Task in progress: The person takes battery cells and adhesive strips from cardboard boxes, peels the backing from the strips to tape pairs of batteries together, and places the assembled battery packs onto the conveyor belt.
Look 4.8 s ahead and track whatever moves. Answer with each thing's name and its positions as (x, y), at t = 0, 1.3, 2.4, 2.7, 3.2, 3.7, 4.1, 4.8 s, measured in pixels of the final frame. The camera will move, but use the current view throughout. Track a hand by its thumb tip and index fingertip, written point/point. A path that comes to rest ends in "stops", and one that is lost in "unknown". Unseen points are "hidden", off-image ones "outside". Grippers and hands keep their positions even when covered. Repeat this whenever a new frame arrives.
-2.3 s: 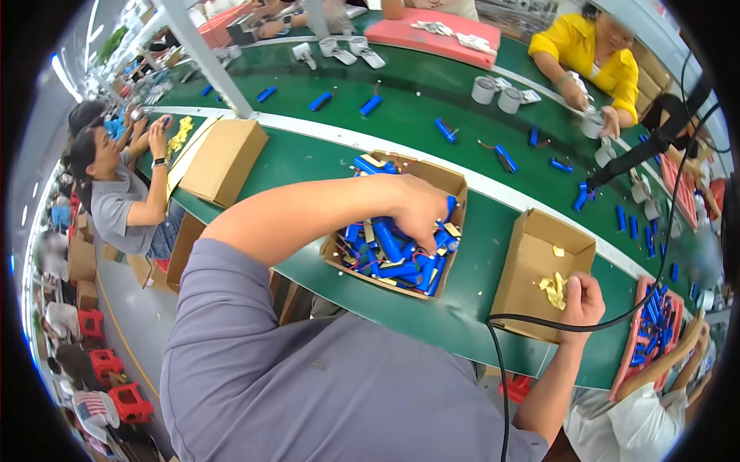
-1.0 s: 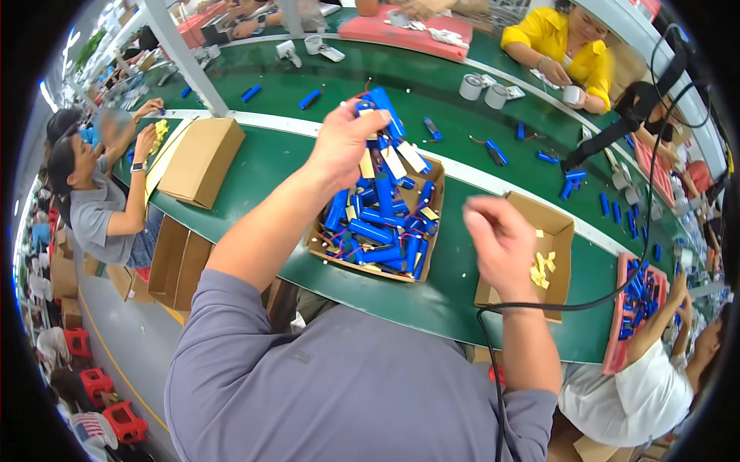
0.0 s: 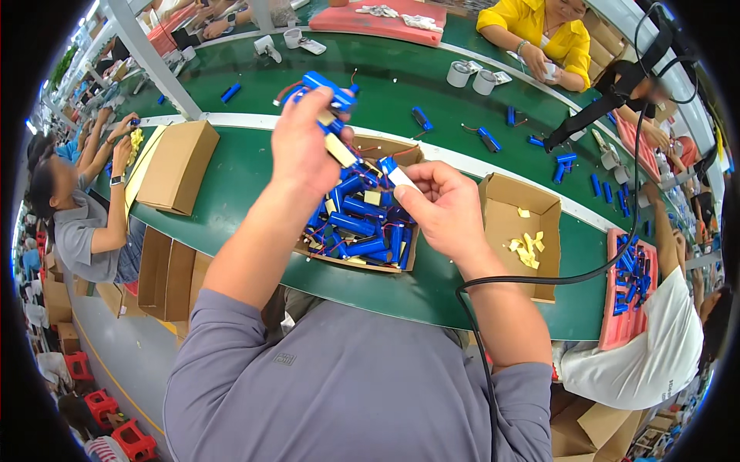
blue battery cell: (397, 177) (439, 182) (508, 129) stops
blue battery cell: (328, 91) (398, 177) (429, 145) (435, 173) (463, 192) (445, 205) (441, 198) (438, 175)
blue battery cell: hidden (380, 190) (424, 151) (427, 187) (433, 197) (421, 194) (420, 188) (406, 157)
blue battery cell: hidden hidden (415, 190) (413, 229) (417, 239) (408, 237) (409, 228) (411, 214)
left hand: (327, 91)/(335, 90) (426, 195)/(421, 175) (441, 111)/(445, 132) (432, 143)/(447, 166) (451, 186)/(456, 180) (448, 199)/(446, 183) (452, 207)/(451, 179) (444, 175)/(441, 153)
right hand: (400, 185)/(402, 175) (445, 193)/(447, 190) (481, 213)/(485, 193) (436, 207)/(448, 177) (470, 211)/(465, 180) (467, 215)/(456, 203) (470, 216)/(479, 197) (526, 216)/(528, 204)

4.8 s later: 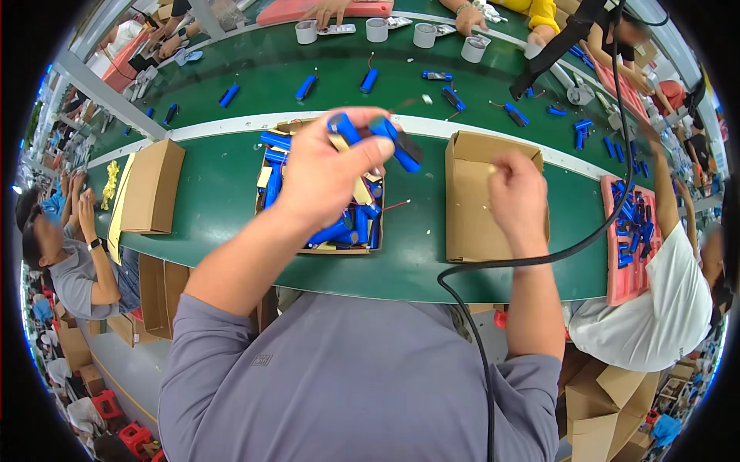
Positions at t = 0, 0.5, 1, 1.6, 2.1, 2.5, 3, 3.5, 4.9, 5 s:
blue battery cell: (395, 144) (425, 81) (480, 99) stops
blue battery cell: (345, 132) (390, 69) (419, 175) (418, 176) (424, 181) (428, 185) (383, 72) (403, 82) stops
blue battery cell: (361, 191) (391, 114) (377, 237) hidden hidden hidden (358, 100) (439, 155) (431, 181) (427, 178)
left hand: (388, 142)/(384, 120) (416, 54)/(410, 71) (418, 140)/(437, 161) (418, 183)/(420, 168) (421, 194)/(426, 164) (422, 198)/(431, 173) (387, 53)/(380, 53) (397, 82)/(415, 92) (426, 199)/(431, 180) (423, 197)/(429, 179)
right hand: (500, 172)/(500, 160) (501, 187)/(500, 184) (413, 187)/(419, 161) (427, 193)/(441, 150) (443, 190)/(458, 152) (448, 177)/(454, 148) (511, 193)/(512, 183) (415, 186)/(426, 156) (452, 190)/(458, 158) (450, 188)/(456, 157)

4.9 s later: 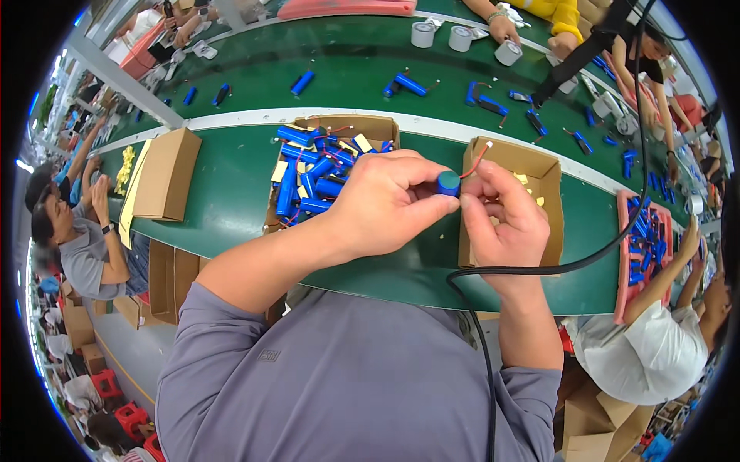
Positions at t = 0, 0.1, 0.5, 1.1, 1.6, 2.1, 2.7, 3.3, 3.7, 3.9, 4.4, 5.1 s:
blue battery cell: (447, 185) (444, 183) (427, 167) (455, 77) stops
blue battery cell: hidden hidden hidden hidden hidden (375, 123) (409, 174) (405, 174) (409, 190) (409, 192) (391, 132) (448, 101)
blue battery cell: hidden hidden hidden hidden hidden (356, 108) (378, 171) (365, 177) (371, 179) (372, 178) (339, 121) (405, 141)
left hand: (442, 202)/(447, 183) (439, 200)/(445, 182) (427, 182)/(436, 155) (369, 143)/(371, 137) (353, 154)/(355, 153) (365, 93)/(361, 102) (390, 160)/(405, 149) (407, 190)/(409, 167) (411, 196)/(409, 178) (411, 198)/(410, 183) (379, 128)/(383, 115) (402, 115)/(434, 116)
right hand: (468, 195)/(476, 163) (466, 193)/(474, 161) (470, 162)/(469, 142) (535, 193)/(533, 189) (523, 207)/(522, 201) (461, 196)/(467, 172) (431, 178)/(418, 159) (431, 189)/(434, 174) (434, 198)/(437, 181) (435, 200)/(437, 181) (514, 183)/(511, 176) (480, 188)/(486, 172)

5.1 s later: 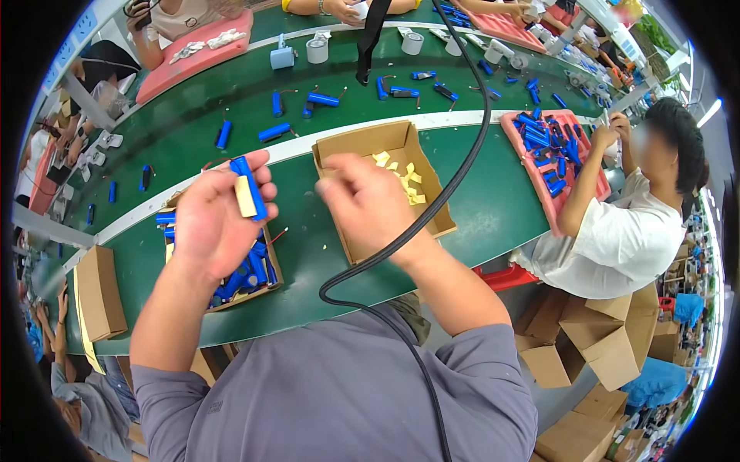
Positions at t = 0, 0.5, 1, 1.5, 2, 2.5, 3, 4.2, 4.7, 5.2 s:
blue battery cell: (247, 188) (270, 213) (268, 222) (262, 220) (192, 148) stops
blue battery cell: hidden hidden hidden hidden hidden hidden hidden (160, 212) (172, 211) (170, 224)
yellow backing paper strip: hidden hidden hidden hidden hidden hidden hidden hidden (240, 199) (354, 187)
left hand: (231, 172)/(261, 156) (285, 209)/(289, 183) (287, 228)/(281, 197) (283, 225)/(279, 195) (204, 123)/(202, 114) (249, 250)/(240, 227) (242, 248)/(250, 223) (151, 208)/(157, 210) (159, 209)/(169, 211) (157, 223)/(168, 213)
right hand: (328, 193)/(330, 176) (310, 209)/(305, 187) (303, 213)/(295, 184) (310, 188)/(306, 173) (385, 174)/(386, 163) (366, 189)/(364, 178) (357, 198)/(352, 188) (370, 170)/(380, 170) (252, 198)/(248, 196) (362, 173)/(355, 170)

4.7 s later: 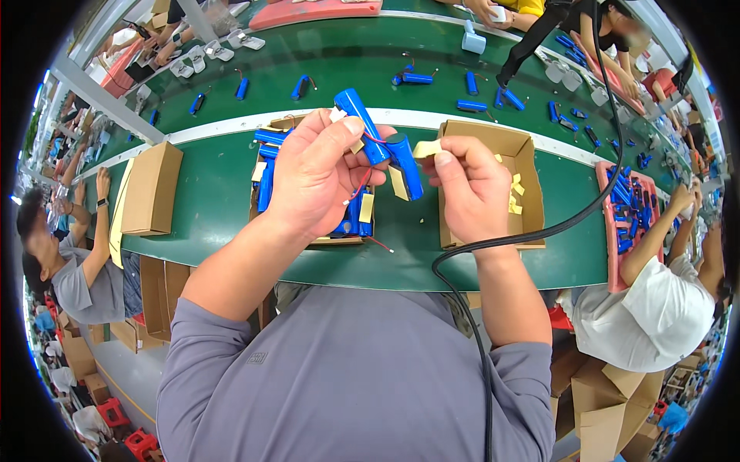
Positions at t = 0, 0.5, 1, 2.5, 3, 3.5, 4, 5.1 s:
blue battery cell: (404, 167) (389, 178) (389, 181) (346, 175) (359, 187) (364, 96) (350, 51) (350, 51)
blue battery cell: (362, 126) (346, 137) (344, 141) (337, 182) (345, 200) (333, 92) (363, 137) (358, 191)
yellow backing paper strip: (427, 148) (507, 181) hidden hidden hidden hidden hidden hidden
left hand: (351, 116)/(353, 124) (335, 130)/(346, 126) (335, 134)/(344, 133) (368, 190)/(365, 171) (373, 200)/(368, 177) (356, 87)/(356, 82) (352, 114)/(381, 116) (368, 202)/(371, 190)
right hand: (443, 152)/(435, 149) (519, 173)/(512, 167) (470, 174)/(476, 156) (390, 184)/(396, 146) (396, 180)/(396, 158) (486, 173)/(490, 165) (442, 166)/(442, 161) (385, 187)/(380, 169)

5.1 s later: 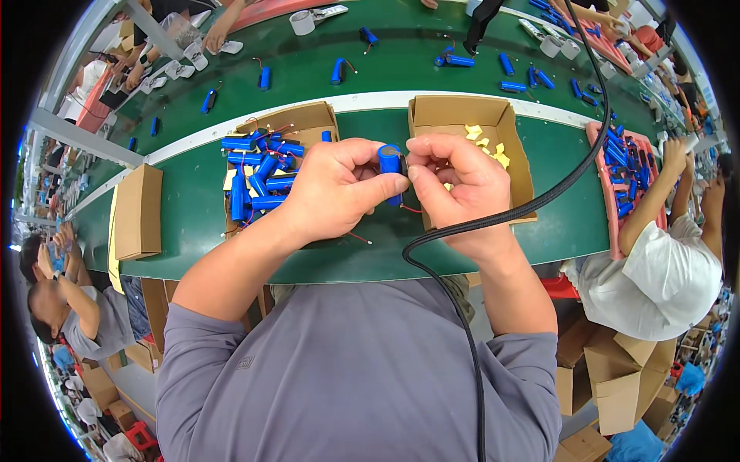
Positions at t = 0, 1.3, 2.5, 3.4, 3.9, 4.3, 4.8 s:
blue battery cell: (391, 173) (387, 165) (334, 37) stops
bunch of blue battery cells: hidden hidden hidden (273, 153) (271, 135) (290, 135) (318, 127)
blue battery cell: hidden hidden hidden hidden hidden (268, 135) (241, 130)
left hand: (401, 183)/(400, 171) (397, 189)/(397, 174) (317, 219)/(323, 177) (276, 136)/(277, 122) (268, 90)/(270, 97) (250, 100)/(272, 105) (250, 144)/(255, 126)
right hand: (419, 166)/(415, 148) (411, 167)/(408, 139) (485, 169)/(485, 162) (471, 165)/(471, 155) (259, 171)/(286, 69) (276, 142)/(277, 117) (299, 124)/(302, 97)

